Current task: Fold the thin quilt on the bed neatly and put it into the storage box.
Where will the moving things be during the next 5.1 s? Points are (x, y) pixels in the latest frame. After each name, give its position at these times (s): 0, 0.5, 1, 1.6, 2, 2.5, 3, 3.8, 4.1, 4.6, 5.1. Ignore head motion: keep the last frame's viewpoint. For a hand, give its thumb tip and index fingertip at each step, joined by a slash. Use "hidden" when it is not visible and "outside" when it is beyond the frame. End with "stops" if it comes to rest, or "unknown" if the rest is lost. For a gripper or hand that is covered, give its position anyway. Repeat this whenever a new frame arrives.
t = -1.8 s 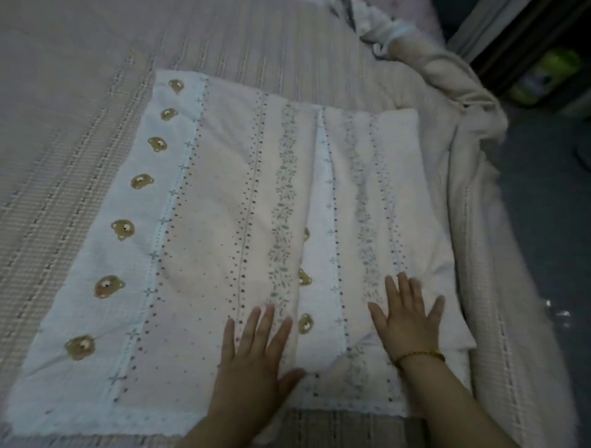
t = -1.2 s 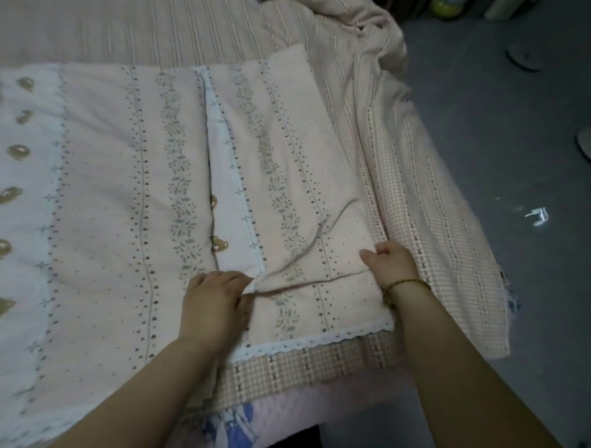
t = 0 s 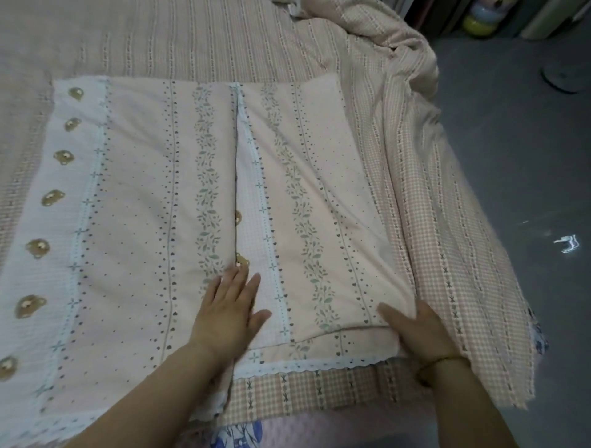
pale pink thin quilt with bear print: (203, 231) (213, 225) (196, 200) (177, 193) (185, 208) (203, 214) (203, 215) (115, 207) (132, 226) (157, 203) (151, 192)
left hand: (278, 292)/(255, 286) (236, 228)/(222, 224) (91, 142)/(61, 124) (75, 120)/(50, 110) (70, 245)/(43, 232) (131, 289)/(110, 272) (260, 295)/(241, 280) (78, 221)/(85, 215) (40, 265)/(43, 251) (72, 196)/(77, 182) (46, 189)/(66, 181)
right hand: (373, 301)/(382, 292) (362, 279)/(373, 262) (207, 102)/(228, 117) (213, 91)/(231, 103) (200, 229)/(208, 232) (256, 285)/(267, 278) (374, 273)/(380, 275) (86, 279)/(92, 260) (51, 328)/(85, 290) (193, 121)/(225, 131) (91, 127)/(113, 103)

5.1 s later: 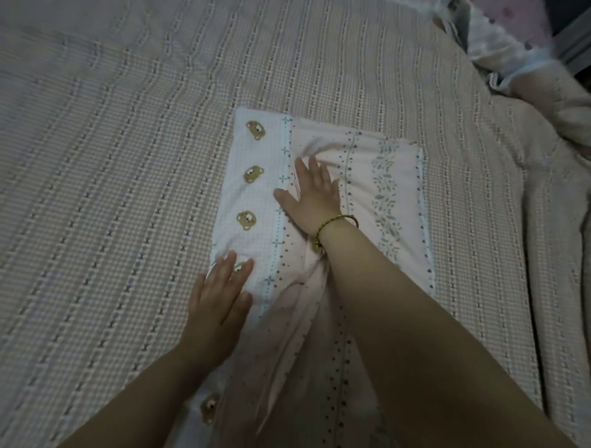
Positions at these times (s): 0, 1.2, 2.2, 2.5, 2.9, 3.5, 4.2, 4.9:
pale pink thin quilt with bear print: (314, 277) (325, 370) outside outside outside (305, 356) (306, 311) (305, 282)
left hand: (250, 292)/(239, 249) outside outside unknown
right hand: (277, 186)/(300, 156) outside outside outside outside (440, 322)/(451, 307) (425, 261)/(425, 268) (322, 224)/(363, 199)

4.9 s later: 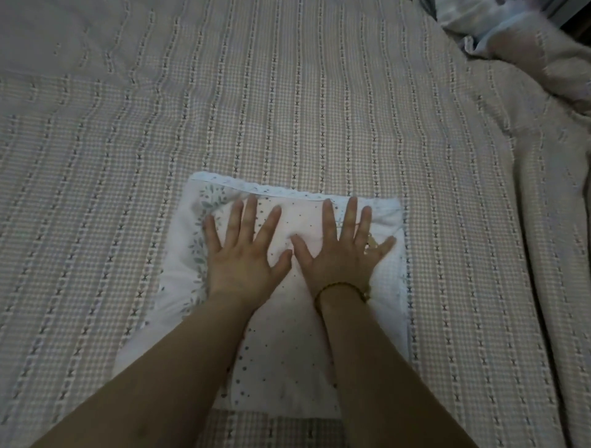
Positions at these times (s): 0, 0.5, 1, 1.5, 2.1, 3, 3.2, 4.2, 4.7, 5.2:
pale pink thin quilt with bear print: (282, 296) (281, 308) (281, 308) (279, 308) outside hidden hidden outside outside outside
left hand: (288, 251)/(272, 200) (251, 290)/(210, 232) (205, 385)/(179, 338) (203, 298)/(155, 261) outside unknown
right hand: (291, 232)/(332, 198) (317, 282)/(354, 245) (298, 371)/(334, 331) (377, 322)/(416, 302) outside/(351, 407) unknown

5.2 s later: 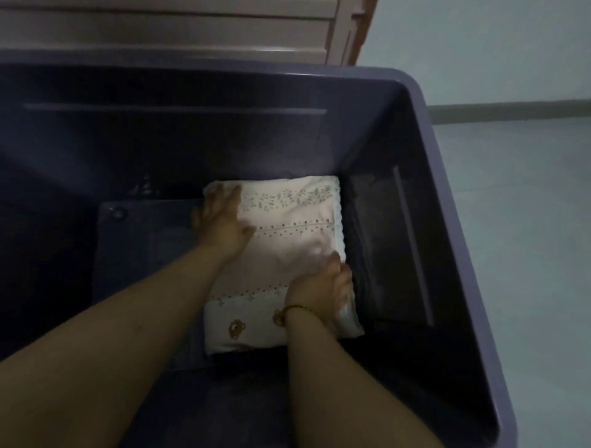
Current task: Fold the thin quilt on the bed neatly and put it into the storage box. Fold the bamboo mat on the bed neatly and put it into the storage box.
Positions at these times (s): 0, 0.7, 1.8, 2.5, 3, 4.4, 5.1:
left hand: (252, 221)/(233, 179) (240, 278)/(214, 235) unknown
right hand: (317, 270)/(327, 243) (309, 262)/(316, 234) unknown

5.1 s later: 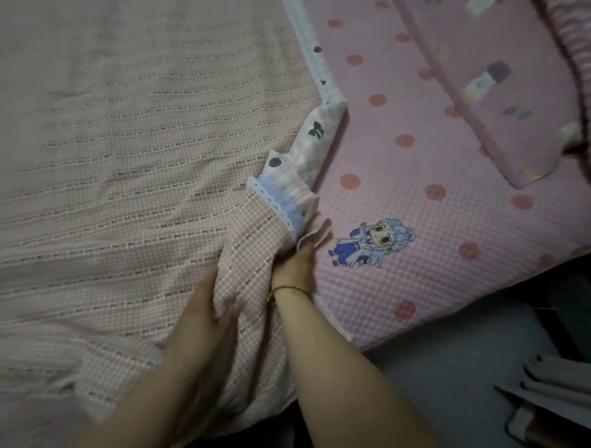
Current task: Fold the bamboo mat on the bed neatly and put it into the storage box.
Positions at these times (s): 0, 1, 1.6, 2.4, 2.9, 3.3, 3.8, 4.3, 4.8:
beige striped checked bed mat with lace trim: (148, 157) (133, 188) (83, 178) (57, 190) (101, 176) (145, 200) (199, 197) (220, 201) (226, 199)
left hand: (239, 300)/(218, 260) (264, 336)/(249, 299) outside outside outside (195, 404)/(190, 351) (274, 327)/(247, 281) (272, 324)/(244, 279) (269, 325)/(243, 280)
right hand: (286, 246)/(308, 233) (417, 327)/(441, 292) outside outside outside/(35, 338) (287, 347)/(317, 315) (394, 303)/(415, 288) (394, 314)/(395, 302) (397, 305)/(403, 312)

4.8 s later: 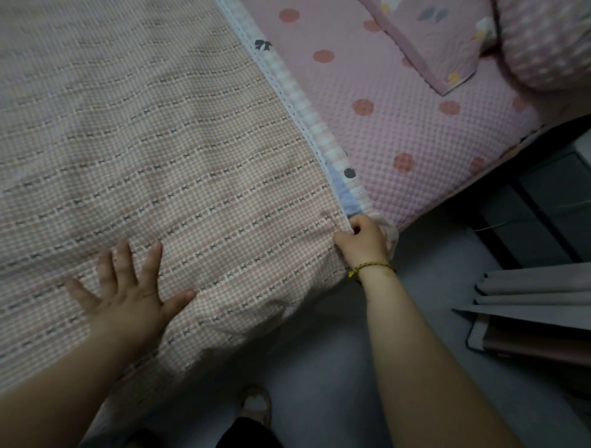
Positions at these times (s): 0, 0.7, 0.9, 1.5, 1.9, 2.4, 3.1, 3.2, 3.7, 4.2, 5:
beige striped checked bed mat with lace trim: (129, 157) (84, 174) (87, 170) (28, 190) outside hidden outside outside hidden hidden hidden
left hand: (194, 281)/(152, 236) (189, 280)/(151, 237) (230, 283)/(254, 249) (181, 224)/(187, 217) outside outside unknown
right hand: (337, 230)/(343, 233) (289, 294)/(289, 298) (267, 308)/(270, 298) (225, 361)/(221, 339) outside outside outside outside unknown

